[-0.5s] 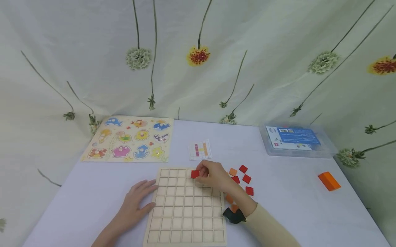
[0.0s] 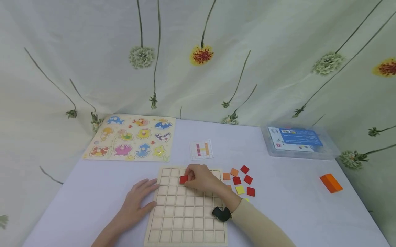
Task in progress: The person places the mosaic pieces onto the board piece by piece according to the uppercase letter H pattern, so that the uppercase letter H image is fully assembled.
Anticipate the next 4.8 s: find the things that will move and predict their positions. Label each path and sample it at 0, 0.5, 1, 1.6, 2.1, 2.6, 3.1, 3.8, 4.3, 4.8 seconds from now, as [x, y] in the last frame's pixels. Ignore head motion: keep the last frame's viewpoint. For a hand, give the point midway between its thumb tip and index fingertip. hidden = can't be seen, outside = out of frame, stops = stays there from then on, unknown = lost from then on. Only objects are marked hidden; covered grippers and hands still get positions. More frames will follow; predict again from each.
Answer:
red square tile: [251, 191] [251, 191] [251, 191] [251, 191] [251, 191] [251, 191] [251, 191] [251, 191] [253, 188] [242, 183]
right hand: [178, 181] [176, 182] [180, 180] [228, 184] [247, 183] [246, 187] [244, 189] [244, 191] [245, 189] [235, 184]

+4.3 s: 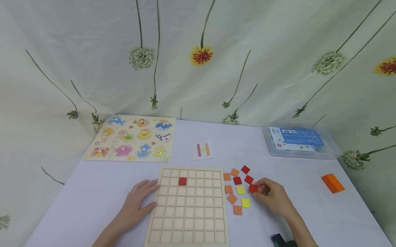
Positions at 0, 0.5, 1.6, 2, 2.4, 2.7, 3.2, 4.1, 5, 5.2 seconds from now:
red square tile: [253, 189] [242, 183] [184, 188] [182, 190] stops
right hand: [245, 190] [235, 184] [178, 189] [176, 191] [176, 192] [176, 192] [193, 186] [243, 172] [241, 179] [241, 179]

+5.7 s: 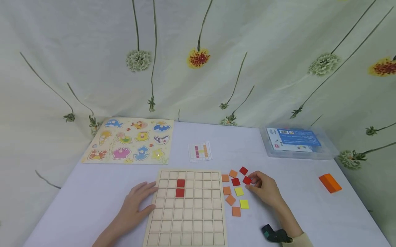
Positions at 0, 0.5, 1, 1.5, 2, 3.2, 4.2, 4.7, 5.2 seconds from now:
red square tile: [247, 180] [247, 180] [249, 178] [241, 179] [227, 179] [180, 200] stops
right hand: [240, 181] [240, 181] [242, 180] [234, 180] [220, 182] [174, 202] [185, 198] [228, 176] [233, 176]

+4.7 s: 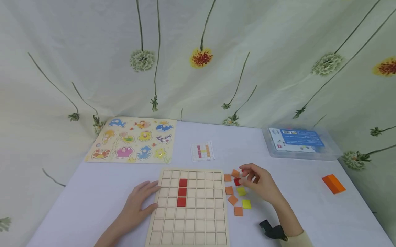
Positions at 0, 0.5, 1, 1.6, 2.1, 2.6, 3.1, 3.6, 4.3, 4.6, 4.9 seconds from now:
red square tile: [237, 182] [237, 182] [237, 182] [238, 181] [239, 181] [237, 181] [200, 201] [182, 211] stops
right hand: [230, 175] [235, 176] [234, 180] [233, 182] [234, 181] [232, 183] [196, 203] [178, 213] [176, 214] [175, 214] [184, 204]

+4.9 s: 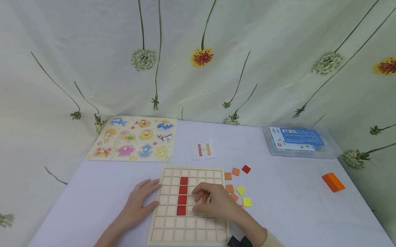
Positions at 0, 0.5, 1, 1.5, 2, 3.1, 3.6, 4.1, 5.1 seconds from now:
red square tile: [246, 169] [246, 169] [246, 169] [246, 169] [246, 169] [246, 169] [248, 167] [234, 179] [182, 222]
right hand: [185, 202] [227, 174] [240, 165] [241, 166] [240, 169] [240, 170] [241, 169] [228, 181] [177, 222]

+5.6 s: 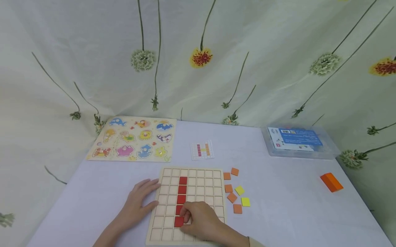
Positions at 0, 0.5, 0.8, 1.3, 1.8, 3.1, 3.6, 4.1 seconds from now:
yellow square tile: [246, 202] [246, 202] [246, 202] [246, 202] [246, 202] [246, 201] [247, 199] [227, 191]
right hand: [174, 223] [186, 213] [216, 196] [242, 185] [241, 189] [238, 202] [239, 200] [219, 193]

